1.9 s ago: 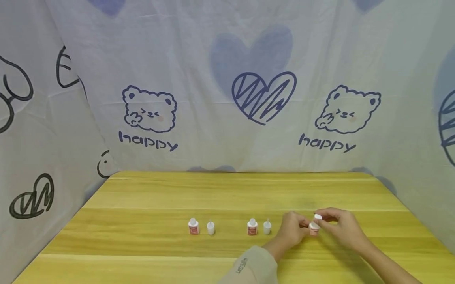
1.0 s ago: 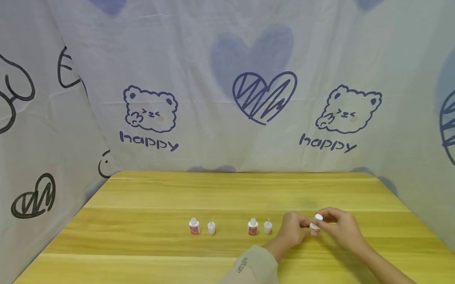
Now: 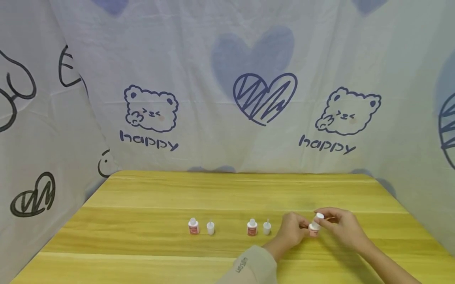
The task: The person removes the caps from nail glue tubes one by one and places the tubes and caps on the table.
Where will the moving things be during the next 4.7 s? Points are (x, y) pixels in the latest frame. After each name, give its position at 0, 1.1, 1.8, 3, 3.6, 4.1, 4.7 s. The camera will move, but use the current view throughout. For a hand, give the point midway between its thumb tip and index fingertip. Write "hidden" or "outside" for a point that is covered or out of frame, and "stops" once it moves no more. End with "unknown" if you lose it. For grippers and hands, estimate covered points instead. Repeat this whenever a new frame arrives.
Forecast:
white nail glue cap with brush: (318, 218) (324, 218) (329, 219) (333, 229) (333, 229) (329, 231) (326, 232)
right hand: (308, 212) (313, 212) (319, 215) (322, 227) (323, 226) (320, 226) (316, 229)

